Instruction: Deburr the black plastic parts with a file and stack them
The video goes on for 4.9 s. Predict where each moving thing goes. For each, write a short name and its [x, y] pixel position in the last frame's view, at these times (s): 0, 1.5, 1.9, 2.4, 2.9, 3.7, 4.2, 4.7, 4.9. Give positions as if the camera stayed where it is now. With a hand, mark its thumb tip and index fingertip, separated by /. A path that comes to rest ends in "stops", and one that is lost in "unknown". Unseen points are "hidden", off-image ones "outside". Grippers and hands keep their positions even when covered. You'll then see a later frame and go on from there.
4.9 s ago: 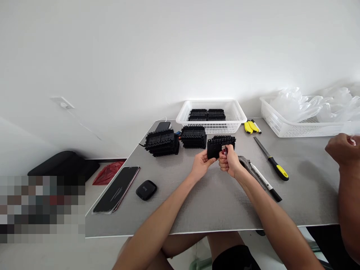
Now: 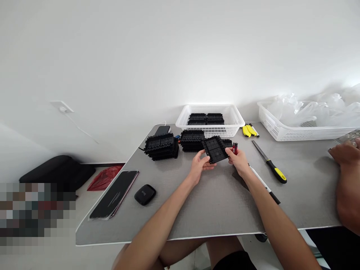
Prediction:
black ribbed plastic part: [215, 149] [219, 147] [220, 146] [219, 145] [218, 144] [222, 147] [224, 147] [221, 146] [219, 145]
red lighter: [235, 149] [241, 147] [241, 147] hidden hidden [221, 159] [221, 159] [230, 154] [232, 154]
right hand: [226, 148]/[226, 150] [232, 145]/[231, 146] [232, 146]/[232, 146] unknown

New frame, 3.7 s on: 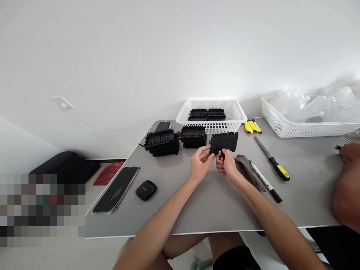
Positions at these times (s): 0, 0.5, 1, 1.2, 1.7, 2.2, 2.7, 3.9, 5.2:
black ribbed plastic part: [223, 143] [225, 143] [222, 143] [220, 141] [222, 141] [219, 141] [220, 141] [218, 140] [216, 141]
red lighter: [222, 155] [222, 155] [231, 151] [233, 150] [231, 151] [239, 146] [243, 139] [248, 151] [258, 157]
left hand: [215, 155]/[211, 150] [215, 155]/[213, 151] [213, 153]/[210, 150] [211, 152]/[208, 149] [212, 152]/[209, 149] [210, 151]/[207, 148] [209, 150]/[207, 148] stops
right hand: [221, 151]/[222, 162] [221, 151]/[222, 161] [233, 143]/[231, 157] [234, 145]/[234, 156] [231, 146]/[232, 156] [243, 137]/[236, 149] [242, 138]/[240, 142] [251, 147]/[253, 144] outside

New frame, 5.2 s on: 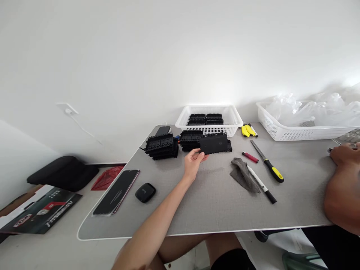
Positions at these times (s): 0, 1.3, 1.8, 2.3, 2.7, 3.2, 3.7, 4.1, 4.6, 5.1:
black ribbed plastic part: [214, 144] [215, 149] [215, 150] [216, 150] [216, 150] [216, 151] [217, 154] [215, 157] [214, 159] [215, 156]
left hand: [205, 152]/[203, 150] [205, 153]/[205, 153] [201, 150]/[200, 145] [201, 150]/[200, 144] [203, 151]/[200, 144] [203, 151]/[200, 145] [204, 152]/[202, 147] [203, 153]/[204, 151] [198, 152]/[200, 152] [191, 147]/[195, 153]
right hand: [350, 138]/[356, 155] [227, 150]/[227, 148] [229, 148]/[227, 148] [229, 149]/[229, 145] [229, 149]/[228, 147] [229, 149]/[228, 149] [230, 149]/[230, 151] [227, 151]/[228, 152] [225, 153]/[226, 154] [227, 151]/[228, 152]

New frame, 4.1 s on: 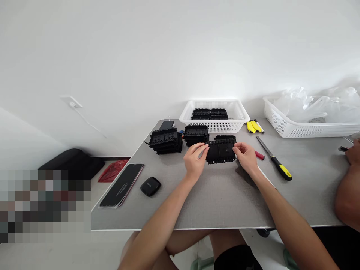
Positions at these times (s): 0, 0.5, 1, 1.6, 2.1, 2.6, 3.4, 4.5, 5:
black ribbed plastic part: [220, 153] [219, 155] [220, 152] [223, 149] [225, 146] [220, 146] [223, 146] [219, 150] [224, 144]
left hand: [208, 148]/[209, 146] [203, 147]/[205, 147] [195, 142]/[199, 149] [213, 149]/[215, 146] [212, 148]/[210, 149] [206, 145]/[205, 146] [212, 149]/[210, 143] [213, 153]/[211, 153] [212, 148]/[210, 141]
right hand: [233, 147]/[233, 148] [230, 149]/[231, 150] [232, 147]/[233, 148] [236, 145]/[236, 145] [238, 143]/[237, 144] [237, 147]/[233, 148] [267, 179]/[268, 178] [233, 150]/[233, 153] [234, 151]/[235, 150]

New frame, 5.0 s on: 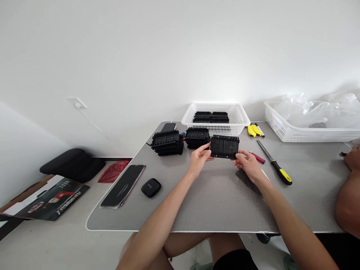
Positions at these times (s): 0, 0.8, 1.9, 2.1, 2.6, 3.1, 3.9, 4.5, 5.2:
black ribbed plastic part: [224, 147] [225, 161] [220, 155] [216, 151] [217, 151] [220, 153] [222, 155] [222, 155] [218, 153]
file with yellow and black handle: [274, 163] [274, 163] [274, 161] [283, 156] [236, 140] [245, 146] [246, 146] [246, 146] [237, 149]
left hand: [212, 151]/[211, 143] [219, 156]/[221, 156] [217, 158]/[211, 150] [215, 156]/[209, 150] [216, 158]/[212, 150] [220, 162]/[217, 153] [222, 164]/[217, 151] [222, 165]/[218, 151] [220, 161]/[214, 150]
right hand: [234, 154]/[235, 153] [238, 151]/[234, 151] [274, 164]/[277, 168] [279, 161]/[281, 163] [237, 146]/[234, 149] [236, 152]/[239, 150] [238, 151]/[240, 149] [238, 151]/[240, 150] [241, 153]/[240, 155]

